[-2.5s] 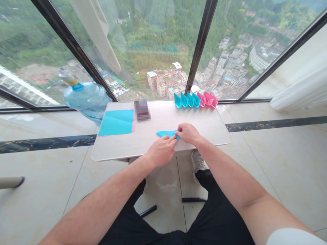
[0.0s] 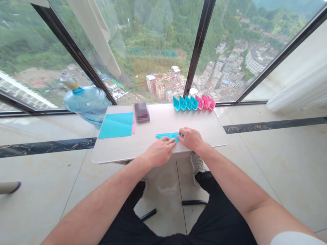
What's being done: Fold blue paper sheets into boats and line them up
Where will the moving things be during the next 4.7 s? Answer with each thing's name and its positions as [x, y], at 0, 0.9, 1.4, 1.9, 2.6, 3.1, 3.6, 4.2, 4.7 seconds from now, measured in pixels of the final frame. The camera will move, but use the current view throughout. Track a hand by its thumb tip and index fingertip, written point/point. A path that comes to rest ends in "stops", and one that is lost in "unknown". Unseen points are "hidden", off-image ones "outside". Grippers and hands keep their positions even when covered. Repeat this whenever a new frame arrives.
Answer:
left hand: [172, 152]/[176, 145] [170, 155]/[175, 146] [174, 159]/[177, 143] [168, 141]/[168, 135] [167, 141]/[166, 136] [167, 141]/[167, 136] [167, 141]/[167, 136] [167, 141]/[167, 137] [164, 138]/[166, 137]
right hand: [179, 135]/[180, 135] [184, 133]/[183, 132] [175, 137]/[173, 133] stops

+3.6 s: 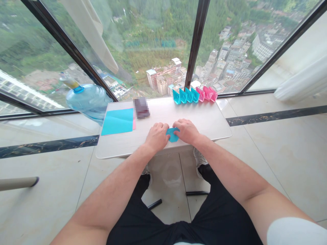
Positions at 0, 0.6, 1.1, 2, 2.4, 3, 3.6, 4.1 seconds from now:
left hand: [168, 135]/[168, 130] [168, 135]/[168, 131] [165, 132]/[167, 131] [163, 136]/[166, 137] [170, 142]/[168, 138] [177, 149]/[171, 133] [178, 148]/[170, 132] [175, 151]/[169, 133]
right hand: [175, 132]/[174, 129] [175, 132]/[174, 130] [177, 129]/[175, 129] [178, 131]/[179, 134] [182, 135]/[179, 134] [185, 137]/[181, 131] [180, 139]/[180, 131] [177, 141]/[179, 134]

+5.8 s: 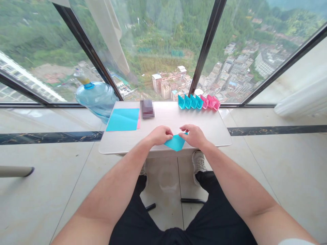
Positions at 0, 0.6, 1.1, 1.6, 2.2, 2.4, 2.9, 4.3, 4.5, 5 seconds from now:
left hand: [170, 138]/[172, 138] [168, 138]/[172, 137] [167, 136]/[165, 136] [163, 136]/[164, 137] [160, 138]/[164, 140] [161, 138]/[164, 141] [165, 139]/[167, 136] [165, 138]/[169, 137] stops
right hand: [181, 133]/[180, 129] [180, 138]/[178, 138] [179, 136]/[182, 135] [180, 136]/[178, 136] [182, 138]/[178, 139] stops

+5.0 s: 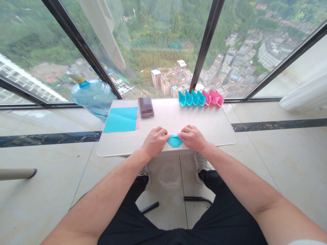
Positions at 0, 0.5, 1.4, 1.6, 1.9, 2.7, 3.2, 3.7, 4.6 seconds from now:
left hand: [167, 138]/[170, 138] [172, 149]/[171, 140] [181, 157]/[172, 139] [181, 156]/[173, 137] [181, 157]/[176, 137] [181, 152]/[176, 135] [177, 150]/[173, 134] [175, 152]/[169, 135] [179, 154]/[174, 134]
right hand: [179, 137]/[180, 139] [182, 138]/[174, 136] [183, 138]/[174, 137] [182, 139]/[175, 137] [187, 139]/[179, 136] [183, 141]/[177, 135] [175, 143]/[173, 135] [177, 144]/[177, 135] [184, 138]/[185, 133]

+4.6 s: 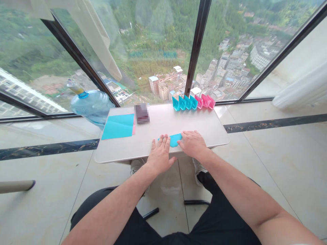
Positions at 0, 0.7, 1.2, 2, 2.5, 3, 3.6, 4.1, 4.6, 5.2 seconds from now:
folded blue paper: [174, 140] [171, 130] [169, 136] [170, 136] [175, 135] [172, 137] [172, 138] [171, 139] [171, 141] [174, 146]
left hand: [174, 157]/[170, 138] [168, 134]/[166, 136] [172, 131]/[168, 135] [173, 132]/[168, 129] [173, 136]/[173, 130] [171, 139]/[175, 132] [170, 137]/[174, 139] [168, 136]/[172, 128] [169, 138]/[175, 132] [171, 137]/[170, 135]
right hand: [178, 141]/[180, 136] [174, 136]/[177, 137] [168, 139]/[172, 138] [169, 138]/[172, 138] [174, 135]/[173, 136] [175, 135]/[173, 135] [175, 136]/[172, 133] [177, 135]/[169, 130] [173, 135]/[170, 135] [175, 136]/[171, 135]

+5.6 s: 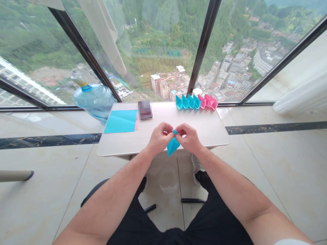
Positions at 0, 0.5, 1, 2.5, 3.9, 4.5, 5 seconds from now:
folded blue paper: [173, 144] [173, 145] [171, 147] [172, 135] [174, 139] [174, 139] [174, 135]
right hand: [177, 135]/[177, 133] [175, 134]/[178, 133] [173, 136]/[177, 136] [177, 132]/[176, 126] [177, 133]/[176, 134] stops

